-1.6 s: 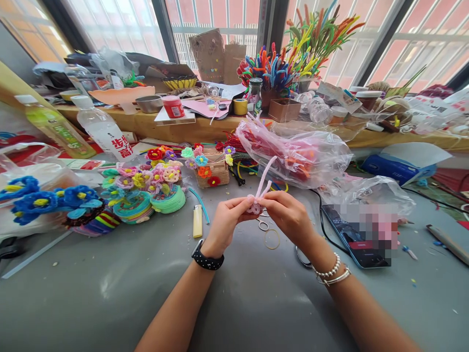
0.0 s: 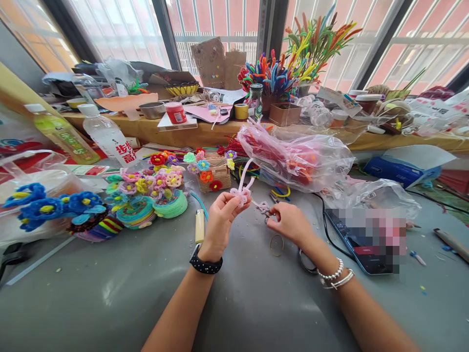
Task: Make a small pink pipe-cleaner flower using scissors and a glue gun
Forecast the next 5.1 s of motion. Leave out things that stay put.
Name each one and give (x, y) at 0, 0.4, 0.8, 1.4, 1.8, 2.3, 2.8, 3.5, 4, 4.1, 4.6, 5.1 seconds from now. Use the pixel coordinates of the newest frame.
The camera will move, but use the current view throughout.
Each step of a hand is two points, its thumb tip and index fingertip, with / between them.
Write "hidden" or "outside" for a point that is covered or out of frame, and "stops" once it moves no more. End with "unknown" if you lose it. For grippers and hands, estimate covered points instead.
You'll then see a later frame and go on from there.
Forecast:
pink pipe-cleaner flower: (241, 196) (243, 194) (245, 195) (245, 194) (245, 195) (245, 194) (244, 195) (259, 204) (259, 205) (259, 205) (259, 209) (262, 209)
small silver scissors: (270, 215) (268, 206) (264, 209) (263, 208) (263, 207) (265, 206) (267, 222) stops
left hand: (227, 201)/(222, 204) (232, 207)/(230, 205) (231, 207)/(230, 205) (232, 208)/(231, 206) (231, 208)/(231, 206) (231, 207)/(230, 205) (226, 199)/(226, 201) (242, 208)/(245, 207) (243, 209)/(246, 209) (242, 207)/(245, 208) (243, 207)/(247, 211) (245, 210)/(247, 212)
right hand: (255, 221)/(255, 221) (244, 217)/(257, 216) (242, 221)/(259, 217) (242, 220)/(258, 217) (242, 219)/(257, 218) (247, 212)/(257, 219) (260, 224)/(259, 229) (258, 207)/(249, 207) (255, 210)/(245, 208) (254, 211)/(243, 209) (250, 210)/(250, 210) (255, 207)/(255, 211)

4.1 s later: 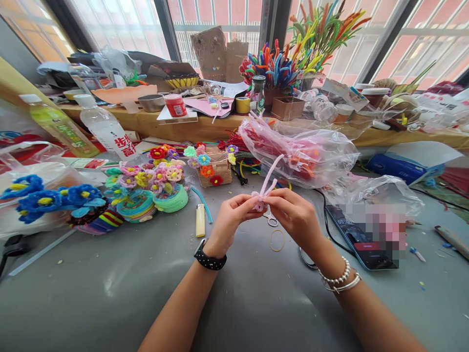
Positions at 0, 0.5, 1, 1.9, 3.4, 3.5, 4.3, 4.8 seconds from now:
right hand: (255, 206)/(244, 204) (251, 205)/(252, 205) (256, 202)/(256, 206) (261, 208)/(250, 208) (253, 208)/(248, 207) (253, 207)/(247, 207) (249, 209)/(252, 215) (253, 207)/(245, 202)

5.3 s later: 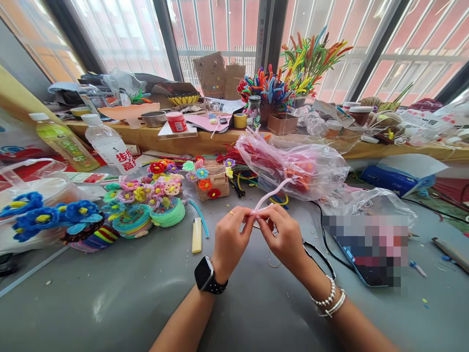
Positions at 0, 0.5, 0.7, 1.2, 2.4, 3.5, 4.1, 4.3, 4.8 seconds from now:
pink pipe-cleaner flower: (256, 212) (256, 214) (256, 217) (257, 217) (254, 211) (255, 213) (260, 224) (260, 229) (260, 221)
left hand: (239, 220)/(239, 219) (240, 217)/(241, 220) (239, 215)/(241, 222) (242, 217)/(243, 224) (241, 218)/(239, 215) (242, 217)/(244, 215) (251, 231)/(249, 232) (251, 232)/(245, 226) (250, 223)/(246, 231)
right hand: (245, 222)/(241, 222) (245, 221)/(247, 226) (248, 218)/(249, 224) (250, 214)/(251, 228) (249, 218)/(252, 222) (245, 217)/(246, 223) (250, 227)/(255, 234) (245, 223)/(250, 232) (251, 213)/(255, 229)

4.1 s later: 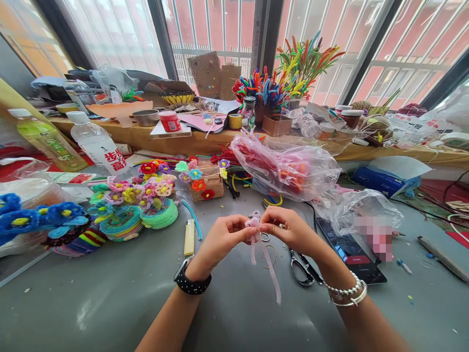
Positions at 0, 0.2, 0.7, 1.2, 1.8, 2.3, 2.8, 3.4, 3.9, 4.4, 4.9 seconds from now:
pink pipe-cleaner flower: (254, 226) (254, 231) (254, 222) (253, 218) (255, 220) (257, 218) (260, 216) (245, 211) (240, 211) (249, 219) (248, 214)
left hand: (245, 232)/(243, 233) (244, 234)/(239, 228) (243, 225)/(239, 233) (241, 224)/(242, 225) (244, 227)/(239, 233) (240, 224)/(241, 225) (238, 222)/(241, 226) (232, 217)/(230, 218) (227, 212)/(228, 213) (234, 219)/(231, 222) (231, 216)/(234, 216)
right hand: (243, 229)/(248, 235) (238, 225)/(244, 234) (244, 215)/(249, 230) (246, 212)/(249, 228) (245, 215)/(247, 228) (246, 213)/(246, 219) (245, 215)/(245, 218) (249, 217)/(247, 209) (240, 223)/(240, 232) (246, 213)/(243, 216) (245, 215)/(246, 207)

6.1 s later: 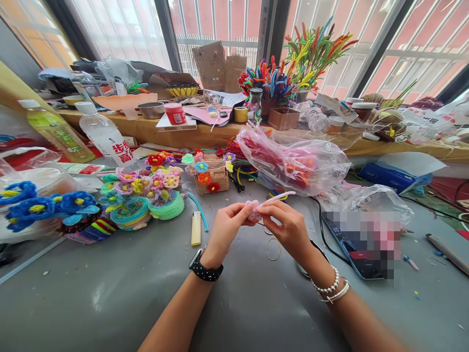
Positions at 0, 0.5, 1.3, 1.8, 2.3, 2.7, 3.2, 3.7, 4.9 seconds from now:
right hand: (248, 217)/(240, 218) (247, 213)/(247, 214) (246, 209)/(244, 216) (250, 215)/(243, 209) (246, 217)/(243, 219) (246, 219)/(243, 222) (240, 214)/(245, 223) (246, 215)/(243, 217) (247, 216)/(243, 214)

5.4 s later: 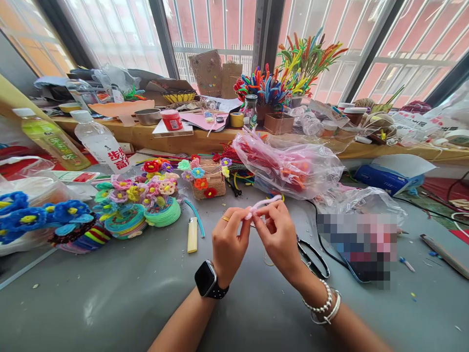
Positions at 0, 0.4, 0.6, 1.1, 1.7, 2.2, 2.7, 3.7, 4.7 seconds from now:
left hand: (233, 220)/(238, 219) (234, 216)/(235, 217) (235, 214)/(236, 218) (239, 216)/(239, 215) (244, 221)/(244, 221) (243, 223)/(240, 225) (237, 217)/(236, 215) (231, 210)/(231, 209) (240, 219)/(240, 222)
right hand: (241, 219)/(239, 221) (242, 216)/(241, 219) (244, 213)/(241, 217) (246, 209)/(243, 216) (245, 213)/(244, 220) (243, 213)/(248, 225) (251, 206)/(251, 218) (262, 242)/(261, 243) (250, 252)/(245, 260)

